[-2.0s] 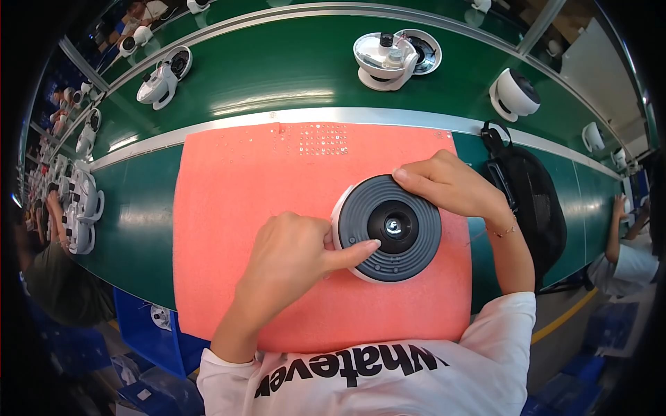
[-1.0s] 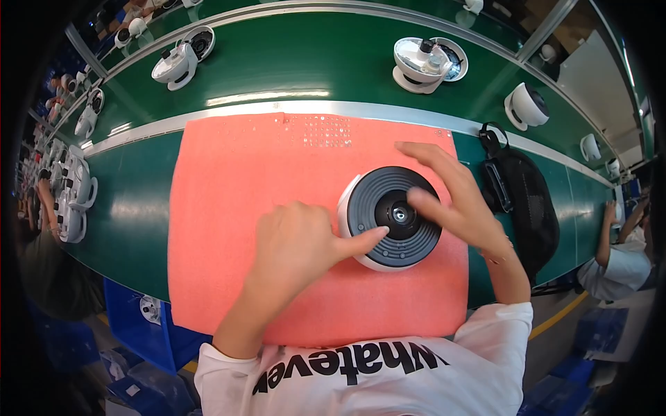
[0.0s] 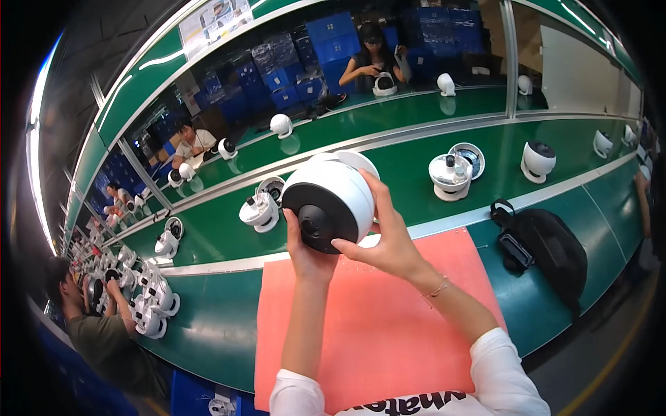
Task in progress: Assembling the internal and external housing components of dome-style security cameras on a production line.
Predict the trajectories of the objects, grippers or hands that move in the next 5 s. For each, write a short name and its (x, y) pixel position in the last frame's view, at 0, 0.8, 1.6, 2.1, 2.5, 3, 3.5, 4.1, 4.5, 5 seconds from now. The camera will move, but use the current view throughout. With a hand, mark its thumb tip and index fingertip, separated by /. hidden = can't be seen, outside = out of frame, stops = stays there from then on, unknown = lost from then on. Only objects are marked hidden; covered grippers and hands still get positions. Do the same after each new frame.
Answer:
white dome camera with black face: (328, 203) (307, 216) (238, 283) (211, 293) (201, 286) stops
white dome camera with black face: (453, 174) (453, 174) (403, 196) (368, 283) (374, 279) (344, 312) (294, 332) (372, 309) (362, 307) (371, 305)
left hand: (283, 215)/(310, 194) (273, 221)/(294, 213) (232, 297)/(243, 299) (227, 298)/(234, 299) (221, 304)/(227, 306) (292, 349)/(329, 341) (255, 353)/(297, 338) (351, 348)/(357, 326) (352, 338)/(345, 308) (354, 326)/(325, 322)
right hand: (341, 247)/(366, 171) (415, 186)/(414, 189) (437, 200)/(428, 203) (400, 258)/(385, 261) (404, 257)/(391, 260) (378, 279)/(365, 282) (331, 335)/(332, 298) (407, 309)/(405, 283) (392, 316)/(397, 292) (391, 280)/(412, 292)

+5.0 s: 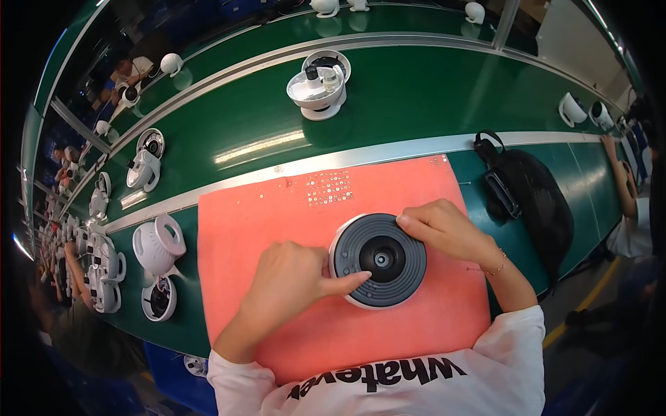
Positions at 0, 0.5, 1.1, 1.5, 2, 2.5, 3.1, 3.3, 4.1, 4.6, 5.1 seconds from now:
white dome camera with black face: (379, 260) (379, 255) (386, 252) (381, 260) (328, 168) (296, 96) (311, 95) stops
white dome camera with black face: (317, 88) (317, 88) (317, 88) (317, 88) (317, 88) (317, 88) (408, 71) (401, 62) (322, 259) (269, 283) (275, 281)
left hand: (352, 283)/(314, 279) (349, 278)/(315, 274) (349, 275)/(313, 273) (366, 278)/(351, 237) (297, 208)/(281, 143) (247, 113)/(274, 101) (272, 125)/(277, 125) (275, 121)/(310, 115) (229, 281)/(274, 249) (258, 344)/(266, 289) (268, 306)/(246, 285)
right hand: (397, 223)/(416, 237) (393, 278)/(367, 263) (393, 283)/(364, 262) (388, 243)/(386, 216) (338, 208)/(347, 119) (301, 129)/(324, 91) (411, 78)/(413, 82) (416, 72)/(414, 71) (388, 236)/(380, 202) (333, 367)/(282, 330) (318, 256)/(357, 259)

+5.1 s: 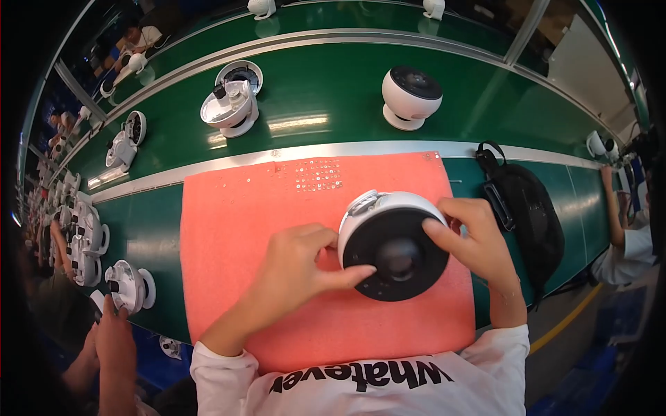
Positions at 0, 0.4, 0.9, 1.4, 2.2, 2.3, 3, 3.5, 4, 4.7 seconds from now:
white dome camera with black face: (394, 245) (366, 241) (316, 249) (300, 260) (279, 103) (312, 95) (300, 100) stops
white dome camera with black face: (230, 104) (230, 104) (230, 104) (230, 104) (230, 104) (230, 104) (202, 116) (173, 241) (156, 310) (141, 300)
left hand: (360, 273)/(333, 256) (348, 255)/(305, 262) (324, 254)/(280, 263) (308, 292)/(305, 228) (225, 101)/(260, 107) (230, 101)/(251, 118) (177, 117)/(192, 123) (189, 187)/(208, 189) (170, 271)/(187, 258) (151, 327)/(136, 302)
right hand: (419, 226)/(438, 231) (396, 211)/(418, 221) (365, 272)/(332, 234) (324, 268)/(346, 216) (292, 123)/(317, 97) (325, 97)/(334, 97) (296, 179)/(280, 125) (279, 315)/(270, 290) (199, 377)/(176, 339) (168, 283)/(196, 299)

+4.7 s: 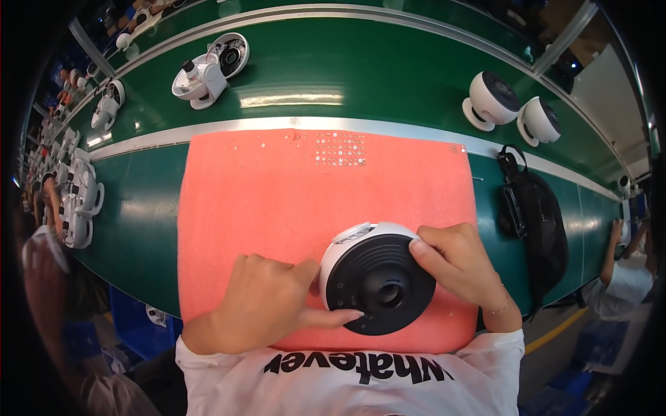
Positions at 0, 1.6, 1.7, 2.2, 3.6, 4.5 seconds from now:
white dome camera with black face: (378, 278) (285, 283) (276, 287) (264, 298) (369, 70) (347, 64)
white dome camera with black face: (205, 76) (205, 76) (205, 76) (205, 76) (252, 67) (198, 169)
left hand: (350, 313)/(301, 286) (279, 291)/(292, 260) (271, 292)/(288, 263) (262, 313)/(279, 263) (239, 77)/(235, 82) (227, 119)/(244, 124)
right hand: (407, 248)/(427, 260) (338, 245)/(373, 265) (333, 248)/(369, 269) (315, 270)/(334, 261) (377, 72)/(384, 81) (308, 231)/(323, 199)

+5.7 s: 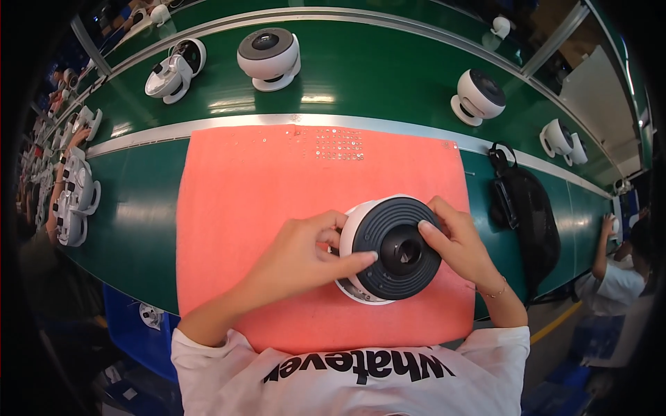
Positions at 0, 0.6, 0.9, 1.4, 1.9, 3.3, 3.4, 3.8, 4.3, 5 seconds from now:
white dome camera with black face: (389, 250) (360, 260) (341, 258) (342, 256) (320, 242) (257, 235) (238, 234) (184, 206) (115, 119) (251, 78)
white dome camera with black face: (173, 74) (173, 74) (173, 74) (173, 74) (173, 74) (173, 74) (173, 74) (173, 74) (194, 71) (214, 70)
left hand: (362, 261)/(355, 234) (342, 295)/(319, 256) (326, 325)/(305, 279) (320, 326)/(305, 285) (302, 272)/(259, 255) (244, 252)/(216, 242) (241, 249)/(234, 240) (213, 258)/(205, 179) (110, 116)/(152, 90) (209, 81)/(209, 85)
right hand: (417, 228)/(425, 226) (403, 247)/(411, 241) (377, 322)/(402, 255) (375, 327)/(382, 297) (361, 213)/(380, 229) (273, 240)/(272, 190) (273, 225)/(281, 195) (216, 242)/(243, 174) (144, 159)/(168, 75) (275, 77)/(292, 81)

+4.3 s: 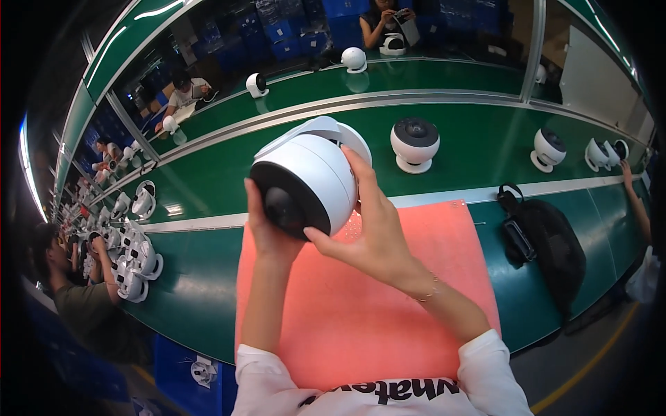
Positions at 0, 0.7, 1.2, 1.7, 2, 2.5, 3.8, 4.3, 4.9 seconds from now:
white dome camera with black face: (308, 182) (388, 158) (395, 161) stops
white dome camera with black face: (311, 152) (314, 153) (309, 165) (300, 215) (335, 303) (318, 312) (323, 311) (302, 305) (287, 299)
left hand: (243, 183)/(285, 164) (307, 163)/(301, 169) (277, 166)/(283, 172) (266, 184)/(280, 192) (357, 274)/(361, 281) (288, 323)/(289, 303) (319, 373)/(301, 350) (296, 350)/(273, 336) (281, 323)/(263, 329)
right hand: (315, 237)/(351, 146) (393, 158)/(397, 161) (387, 166)/(418, 146) (384, 266)/(383, 260) (383, 307)/(387, 284) (370, 357)/(372, 326) (357, 370)/(367, 327) (342, 331)/(361, 318) (315, 272)/(345, 287)

